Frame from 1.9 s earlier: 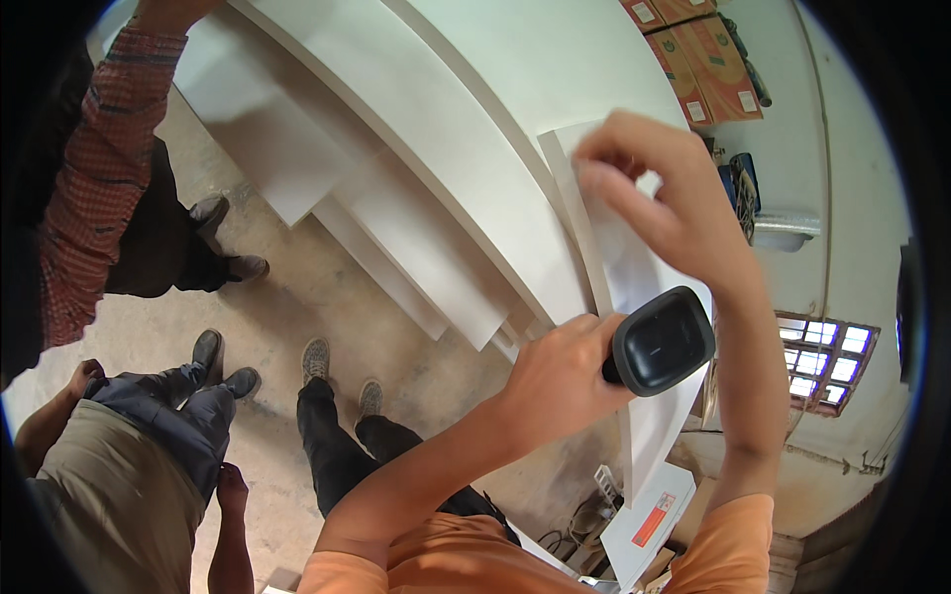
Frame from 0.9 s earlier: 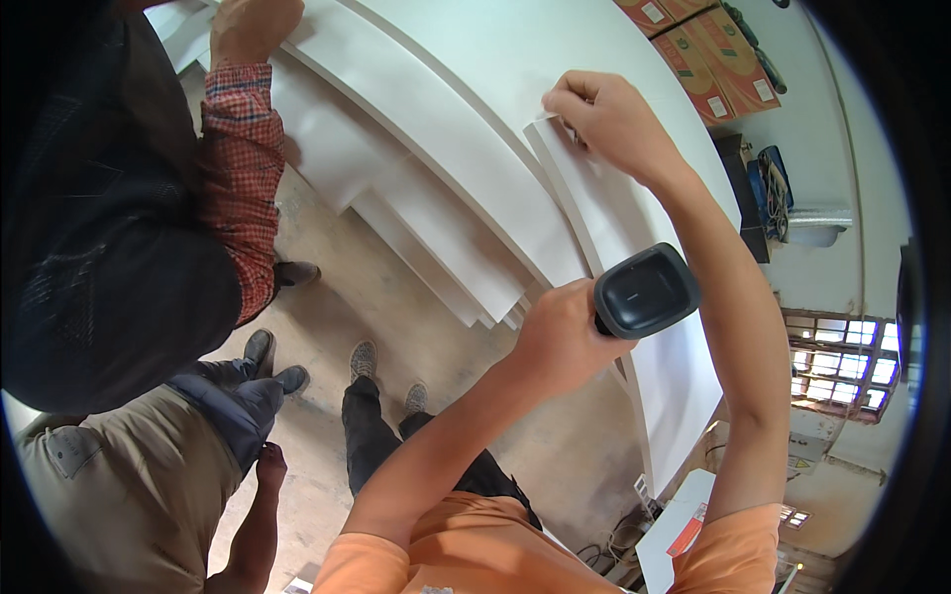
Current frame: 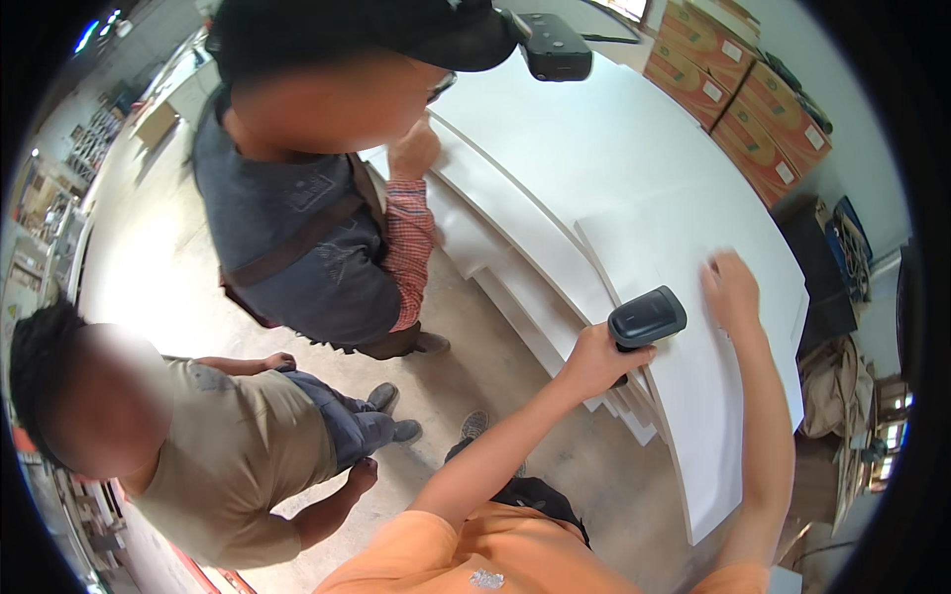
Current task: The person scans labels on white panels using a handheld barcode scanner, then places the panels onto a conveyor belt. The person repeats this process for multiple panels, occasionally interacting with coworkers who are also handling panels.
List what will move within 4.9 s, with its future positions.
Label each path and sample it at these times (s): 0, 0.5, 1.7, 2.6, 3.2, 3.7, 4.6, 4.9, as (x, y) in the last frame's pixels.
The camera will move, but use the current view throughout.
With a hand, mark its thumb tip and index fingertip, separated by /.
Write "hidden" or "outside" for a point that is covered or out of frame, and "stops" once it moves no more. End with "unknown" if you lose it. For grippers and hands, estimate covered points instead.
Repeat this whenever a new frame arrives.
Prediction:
black handheld barcode scanner: (642, 324) (628, 309) (398, 538) outside outside outside hidden hidden
small white labeled panel: (698, 356) (714, 342) outside outside outside outside hidden hidden
left hand: (650, 353)/(644, 340) (651, 319)/(638, 322) (401, 551)/(425, 530) outside outside outside unknown
right hand: (710, 268)/(717, 267) (729, 473)/(729, 463) outside (178, 553)/(182, 541) (136, 584)/(141, 579) outside unknown

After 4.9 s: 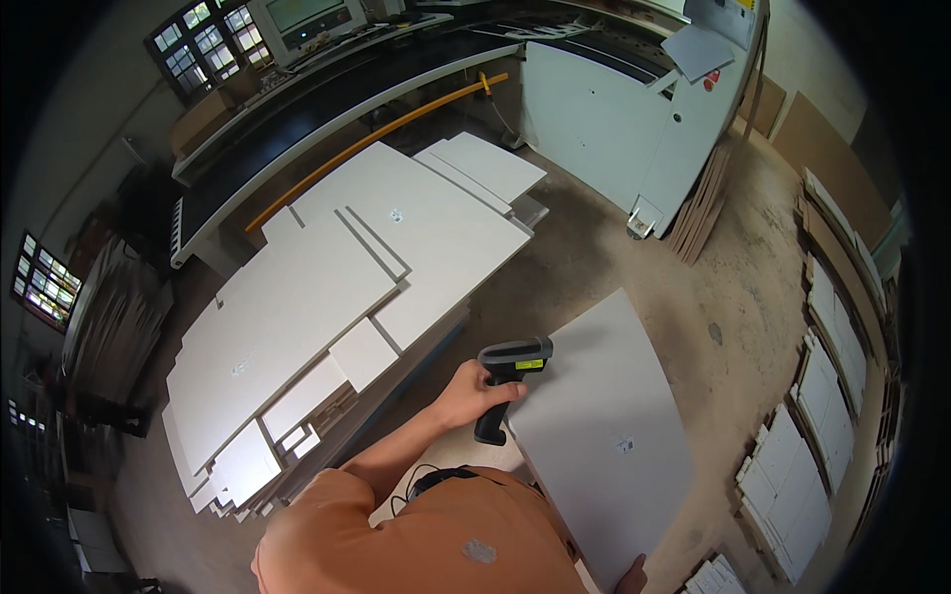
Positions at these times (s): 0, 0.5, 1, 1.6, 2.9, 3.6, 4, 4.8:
black handheld barcode scanner: (505, 377) (571, 187) (522, 117) (460, 95) (358, 107) (348, 111) stops
small white labeled panel: (606, 438) (643, 237) (585, 137) (496, 69) (436, 53) (433, 48) (436, 41) (446, 37)
left hand: (520, 389)/(511, 389) (588, 185)/(579, 198) (533, 112)/(526, 122) (462, 89)/(456, 97) (360, 103)/(362, 111) (350, 108)/(355, 115) stops

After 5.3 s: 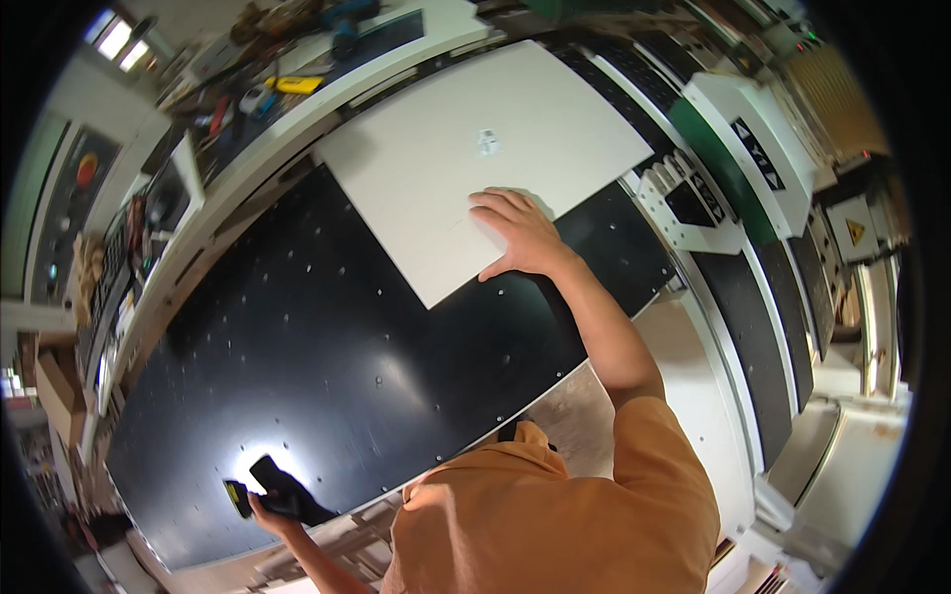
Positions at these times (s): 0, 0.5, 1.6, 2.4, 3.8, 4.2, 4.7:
black handheld barcode scanner: (250, 500) (326, 506) outside outside (471, 586) outside outside
long white labeled panel: outside outside outside outside (383, 567) stops
left hand: (247, 495)/(258, 491) (326, 501)/(329, 494) outside outside (487, 588)/(486, 583) outside outside
right hand: (487, 272)/(479, 212) (506, 222)/(490, 180) (335, 585)/(324, 573) outside (469, 499)/(472, 488) (464, 491)/(467, 479) (468, 490)/(470, 478)

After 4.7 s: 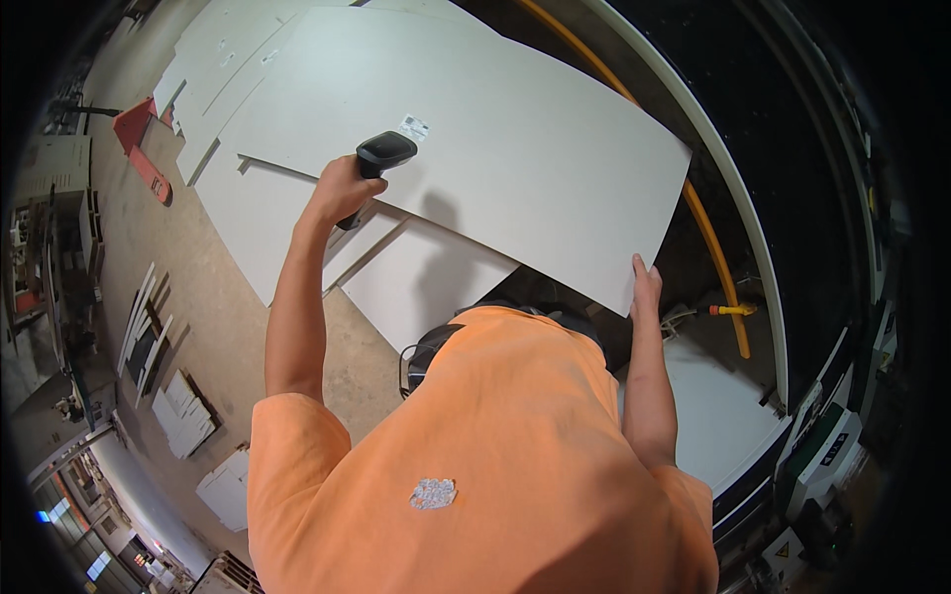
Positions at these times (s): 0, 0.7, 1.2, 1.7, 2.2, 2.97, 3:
black handheld barcode scanner: (379, 160) (449, 180) (438, 172) (438, 174) (449, 177) stops
long white labeled panel: (458, 138) (405, 115) (391, 109) stops
left hand: (381, 184)/(367, 185) (459, 187)/(436, 198) (455, 174)/(427, 187) (448, 174)/(414, 198) (506, 225)/(486, 233) (646, 247)/(624, 246) (652, 243)/(630, 242)
right hand: (636, 256)/(633, 257) (556, 253)/(565, 251) unknown

